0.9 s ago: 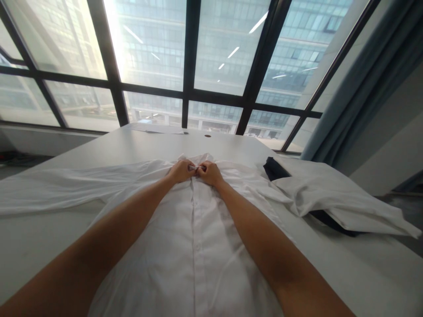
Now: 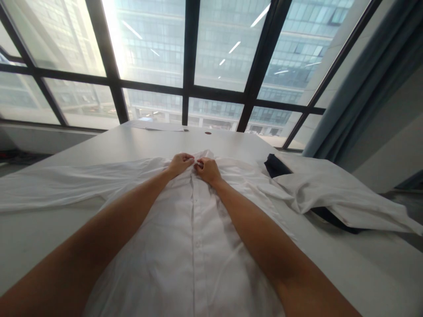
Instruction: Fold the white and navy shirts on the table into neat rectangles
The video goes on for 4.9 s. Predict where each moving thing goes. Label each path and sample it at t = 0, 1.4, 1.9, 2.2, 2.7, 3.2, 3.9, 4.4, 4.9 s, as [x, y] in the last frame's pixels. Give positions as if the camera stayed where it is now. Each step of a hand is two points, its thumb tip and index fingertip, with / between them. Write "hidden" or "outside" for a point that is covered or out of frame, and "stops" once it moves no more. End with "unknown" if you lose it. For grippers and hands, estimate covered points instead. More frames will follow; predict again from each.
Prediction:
white button-up shirt: [196, 225] [197, 223] [196, 223] [197, 223] [196, 224] [197, 223] [194, 214] [194, 214] [191, 211]
left hand: [195, 160]/[194, 159] [195, 164]/[195, 161] [196, 165]/[197, 162] [195, 165]/[196, 161] [196, 165]/[196, 162] [194, 165]/[195, 162] [179, 164]/[178, 154] [171, 164]/[166, 158] unknown
right hand: [197, 165]/[195, 164] [199, 163]/[197, 165] [199, 164]/[198, 167] [199, 164]/[197, 165] [200, 164]/[197, 165] [199, 164]/[197, 165] [197, 165]/[202, 157] [219, 169]/[227, 165] [212, 160]/[204, 153]

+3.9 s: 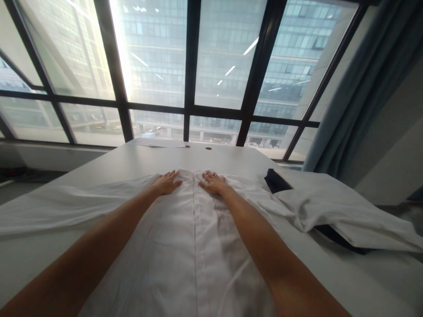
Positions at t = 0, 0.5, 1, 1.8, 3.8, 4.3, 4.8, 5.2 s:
white button-up shirt: [196, 233] [196, 234] [193, 230] [194, 227] [193, 263] [192, 276] [188, 294] [190, 287]
left hand: [181, 181]/[180, 171] [173, 181]/[168, 175] unknown
right hand: [199, 182]/[203, 174] [220, 186]/[228, 181] [213, 176]/[205, 170] [213, 173]/[214, 170] [241, 225]/[242, 220] [242, 223]/[242, 217] [243, 237]/[242, 241] outside/[262, 303]

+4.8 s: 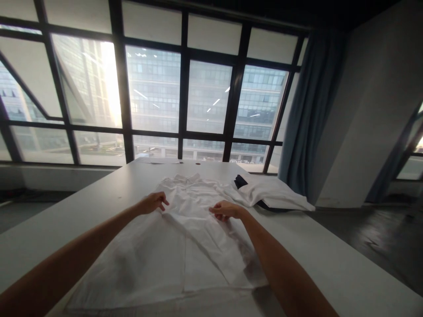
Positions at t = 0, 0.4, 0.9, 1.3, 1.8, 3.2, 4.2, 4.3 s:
white button-up shirt: [183, 232] [184, 234] [184, 237] [187, 230] [191, 224] [191, 229] [176, 239] [176, 238]
left hand: [161, 203]/[166, 207] [152, 203]/[152, 198] [166, 199]/[165, 196] [166, 185]/[164, 180] [172, 186]/[170, 182] [171, 198]/[169, 193] unknown
right hand: [210, 200]/[212, 208] [211, 231]/[218, 228] [226, 246]/[225, 224] [193, 243]/[189, 218] [196, 251]/[189, 220] [284, 181]/[286, 178] [178, 241]/[174, 239] [184, 230]/[181, 229]

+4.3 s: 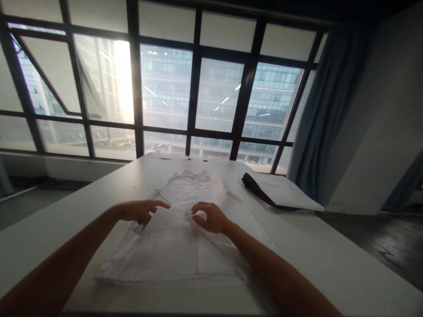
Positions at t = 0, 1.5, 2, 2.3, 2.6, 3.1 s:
white button-up shirt: [188, 224] [191, 224] [194, 210] stops
right hand: [195, 217]/[193, 216] [223, 193]/[224, 191] [211, 186]/[212, 181] [208, 181]/[212, 178] [209, 178]/[212, 176] [216, 174]/[218, 175]

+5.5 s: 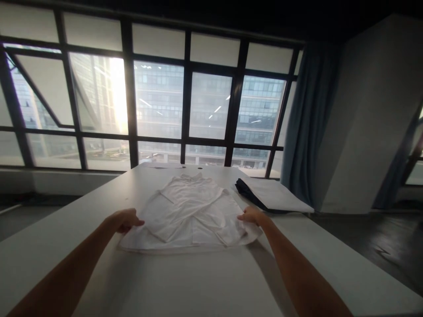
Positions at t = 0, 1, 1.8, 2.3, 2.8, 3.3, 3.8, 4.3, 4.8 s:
white button-up shirt: [190, 214] [202, 218] [193, 215] [194, 212] [194, 217] [194, 218] [196, 244] stops
left hand: [146, 223]/[133, 223] [193, 218]/[190, 227] [190, 235]/[190, 223] [191, 240]/[188, 243] [189, 225]/[183, 229] [190, 224]/[193, 220] [189, 226]/[191, 219] [189, 217]/[192, 214] [201, 220]/[205, 214]
right hand: [238, 218]/[243, 216] [241, 218]/[242, 215] [204, 226]/[199, 216] [217, 248]/[208, 216] [221, 261]/[209, 221] [205, 220]/[206, 206] [198, 224]/[208, 224] [197, 225]/[200, 227] [203, 216]/[202, 215]

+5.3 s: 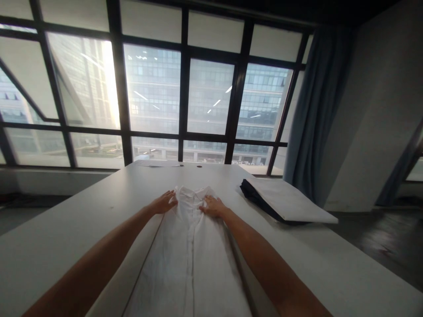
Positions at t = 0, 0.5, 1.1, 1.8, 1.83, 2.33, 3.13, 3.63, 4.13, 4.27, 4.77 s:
white button-up shirt: [190, 251] [194, 240] [195, 238] [196, 248] [196, 248] [195, 251] [189, 228] [188, 234] [191, 226] [190, 226] [187, 232]
left hand: [178, 202]/[177, 193] [189, 200]/[187, 192] [185, 208]/[179, 201] [183, 221]/[183, 211] [180, 222]/[181, 212] [157, 257]/[173, 244] [165, 206]/[158, 224] [168, 196]/[165, 199] [168, 196]/[166, 192] [169, 199]/[164, 191] [185, 254]/[189, 234]
right hand: [199, 207]/[203, 198] [200, 199]/[205, 192] [199, 214]/[202, 205] [223, 220]/[220, 213] [226, 221]/[221, 213] [234, 258]/[217, 230] [212, 199]/[218, 208] [205, 200]/[210, 201] [211, 199]/[213, 198] [212, 202]/[217, 196] [205, 240]/[201, 226]

